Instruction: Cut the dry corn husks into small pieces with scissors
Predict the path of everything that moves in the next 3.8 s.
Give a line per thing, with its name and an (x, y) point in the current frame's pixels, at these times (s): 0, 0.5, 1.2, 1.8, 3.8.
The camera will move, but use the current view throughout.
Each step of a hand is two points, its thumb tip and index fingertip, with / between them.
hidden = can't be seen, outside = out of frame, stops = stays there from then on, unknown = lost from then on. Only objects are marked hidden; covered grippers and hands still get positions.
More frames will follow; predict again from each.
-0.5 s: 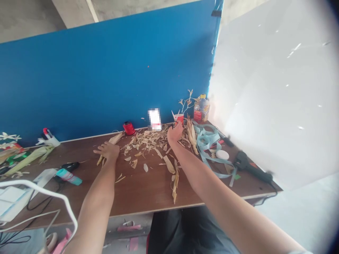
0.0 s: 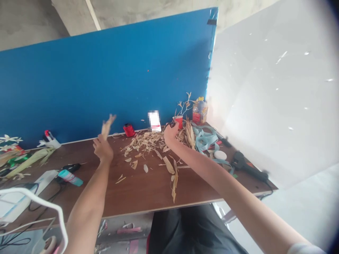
black-handled scissors: (172, 125) (166, 135) (163, 136) (172, 124) (182, 125)
whole dry corn husk bundle: (106, 128) (142, 122) (131, 127) (132, 124) hidden
left hand: (104, 139)/(101, 135) (152, 135)/(147, 133) (142, 137)/(141, 137) (150, 132)/(148, 132) (118, 139)/(112, 137)
right hand: (169, 125)/(172, 120) (163, 135)/(164, 130) (163, 138)/(162, 132) (168, 126)/(168, 123) (178, 123)/(179, 122)

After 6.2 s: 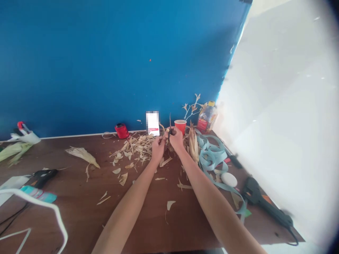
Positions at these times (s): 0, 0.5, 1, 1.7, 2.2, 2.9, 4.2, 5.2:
black-handled scissors: (172, 130) (172, 130) (169, 132) (164, 142) (163, 143) (163, 145) (161, 147) (164, 143)
long dry corn husk strip: (165, 135) (164, 136) (160, 137) (155, 137) (155, 137) (152, 139) (147, 140) (151, 134)
right hand: (167, 132)/(168, 129) (169, 133)/(168, 128) (166, 134)/(165, 130) (163, 144)/(160, 139) (163, 146)/(160, 140) (164, 149)/(158, 141) (163, 149)/(156, 144) (163, 145)/(160, 139)

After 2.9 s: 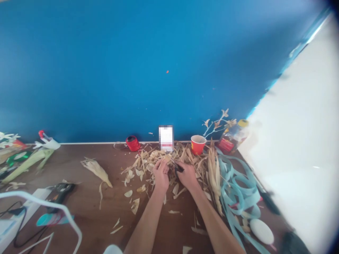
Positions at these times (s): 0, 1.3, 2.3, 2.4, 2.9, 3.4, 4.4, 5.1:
left hand: (166, 161)/(165, 163) (162, 159)/(164, 162) (169, 160)/(170, 165) (167, 160)/(170, 167) (170, 161)/(171, 168) (168, 160)/(169, 163) (170, 161)/(170, 166) (165, 160)/(166, 166)

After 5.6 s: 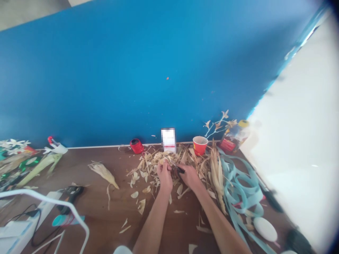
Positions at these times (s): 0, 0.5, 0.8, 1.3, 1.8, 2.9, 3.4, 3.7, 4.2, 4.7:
black-handled scissors: (180, 169) (180, 171) (178, 171) (178, 170) (183, 166) (185, 165) (180, 168) stops
right hand: (181, 172)/(174, 165) (181, 174)/(174, 166) (181, 174)/(174, 166) (181, 173)/(174, 165) (184, 169)/(178, 159) (179, 167)/(178, 161) (180, 172)/(175, 164) stops

